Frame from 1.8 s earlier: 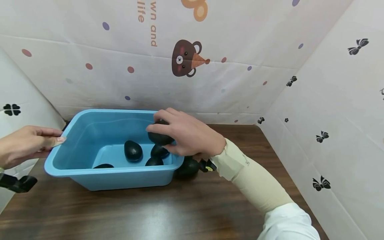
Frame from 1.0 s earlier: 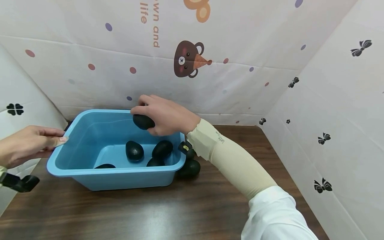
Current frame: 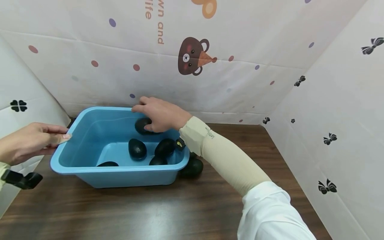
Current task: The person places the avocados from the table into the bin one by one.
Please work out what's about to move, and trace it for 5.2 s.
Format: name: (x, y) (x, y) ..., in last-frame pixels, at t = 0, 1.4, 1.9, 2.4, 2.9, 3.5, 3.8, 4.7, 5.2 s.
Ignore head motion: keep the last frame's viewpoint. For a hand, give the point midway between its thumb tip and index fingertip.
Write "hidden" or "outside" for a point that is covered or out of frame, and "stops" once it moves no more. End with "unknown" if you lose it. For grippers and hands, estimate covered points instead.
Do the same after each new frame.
dark green avocado: (145, 126) (115, 152) stops
dark green avocado: (191, 168) (191, 168) (190, 170) (191, 169) (196, 170) (199, 168) (201, 167) (179, 149) (168, 146)
right hand: (137, 120) (194, 161) (189, 174) (190, 173) (195, 174) (198, 172) (199, 171) (178, 152) (166, 144)

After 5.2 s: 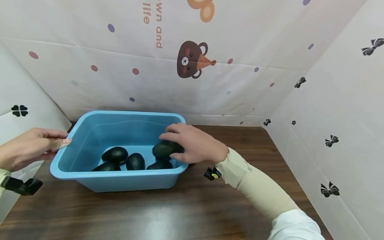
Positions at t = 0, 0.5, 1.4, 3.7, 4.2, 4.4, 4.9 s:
dark green avocado: (167, 149) (154, 160) stops
dark green avocado: hidden hidden (199, 144) (185, 126) (148, 121) (138, 119) (122, 123)
right hand: (166, 148) (181, 140) (198, 148) (181, 131) (142, 123) (131, 123) (115, 126)

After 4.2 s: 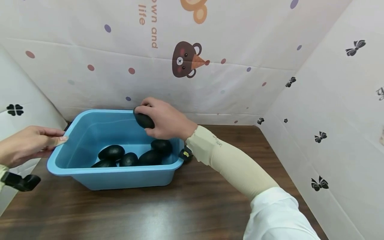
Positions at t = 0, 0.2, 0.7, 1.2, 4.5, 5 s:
dark green avocado: (144, 119) (134, 118) (119, 122) (142, 148) stops
right hand: (138, 121) (128, 121) (112, 124) (135, 119) (193, 148) (190, 144)

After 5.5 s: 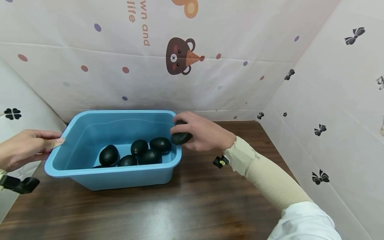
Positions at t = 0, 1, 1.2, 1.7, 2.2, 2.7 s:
dark green avocado: (182, 135) (154, 130) (148, 128) (135, 129) (119, 129) hidden
right hand: (177, 141) (149, 136) (143, 134) (129, 135) (114, 134) unknown

